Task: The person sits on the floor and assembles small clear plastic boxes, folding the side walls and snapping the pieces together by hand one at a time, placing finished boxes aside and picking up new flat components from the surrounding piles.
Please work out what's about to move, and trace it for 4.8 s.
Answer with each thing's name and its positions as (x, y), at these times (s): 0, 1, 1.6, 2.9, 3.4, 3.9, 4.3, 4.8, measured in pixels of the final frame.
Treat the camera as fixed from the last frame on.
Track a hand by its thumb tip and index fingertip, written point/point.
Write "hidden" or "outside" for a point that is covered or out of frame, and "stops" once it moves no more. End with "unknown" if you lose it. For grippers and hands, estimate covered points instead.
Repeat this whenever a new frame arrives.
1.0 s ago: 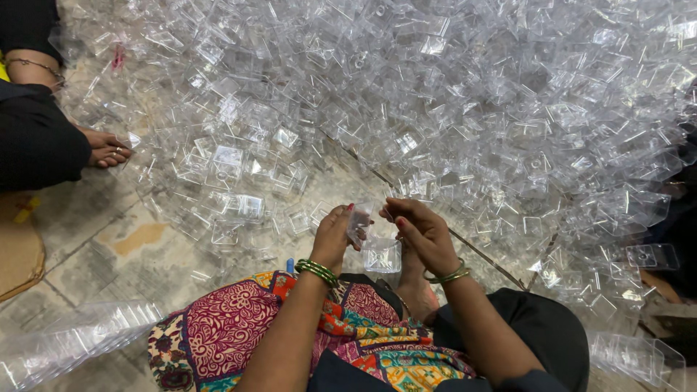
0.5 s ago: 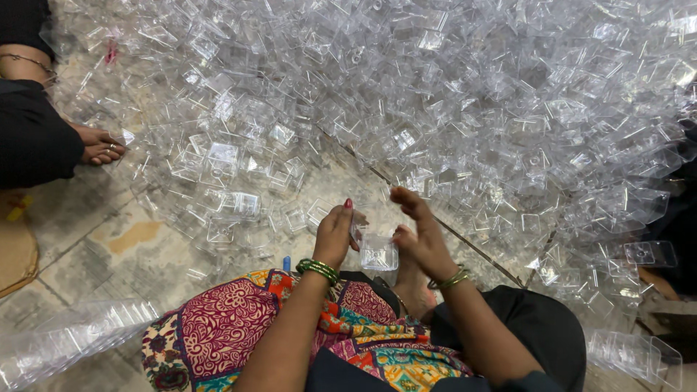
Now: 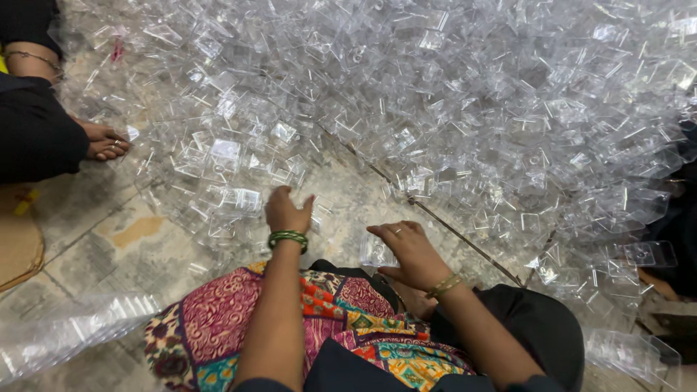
small clear plastic box: hidden (365, 201) (389, 205) (386, 232) (387, 231) (380, 249) stops
left hand: (317, 196)/(293, 184) (344, 196)/(358, 182) (387, 229)/(375, 190) (389, 257)/(385, 211) (398, 251)/(386, 207) (381, 242)/(368, 208) (366, 219)/(353, 201) (366, 209)/(359, 194)
right hand: (379, 273)/(369, 226) (388, 230)/(397, 195) (404, 235)/(412, 216) (400, 259)/(403, 253) (431, 246)/(445, 205) (384, 274)/(380, 224) (427, 201)/(440, 165) (483, 188)/(491, 179)

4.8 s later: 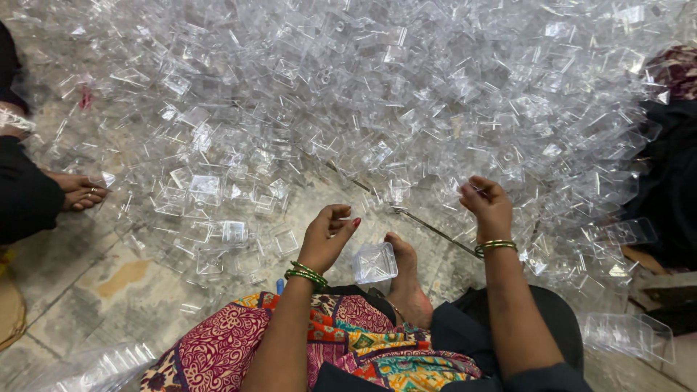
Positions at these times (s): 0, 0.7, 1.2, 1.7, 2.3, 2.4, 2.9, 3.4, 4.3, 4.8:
small clear plastic box: (467, 193) (387, 215) (377, 213) (369, 218) (379, 239) (400, 235) hidden hidden hidden hidden
small clear plastic box: hidden hidden hidden hidden hidden hidden (424, 213) (430, 210) (386, 213) (321, 206)
left hand: (356, 224)/(347, 209) (360, 220)/(370, 210) (355, 220)/(359, 207) (353, 217)/(359, 201) (361, 224)/(359, 212) (354, 218)/(350, 209) (353, 223)/(351, 226) (363, 222)/(356, 201) (361, 218)/(376, 211) (294, 205)/(293, 184)
right hand: (466, 188)/(473, 178) (411, 211)/(404, 193) (391, 232)/(392, 203) (373, 255)/(391, 198) (382, 267)/(381, 214) (385, 269)/(383, 212) (415, 229)/(418, 191) (438, 195)/(429, 193) (403, 230)/(388, 193) (331, 221)/(334, 196)

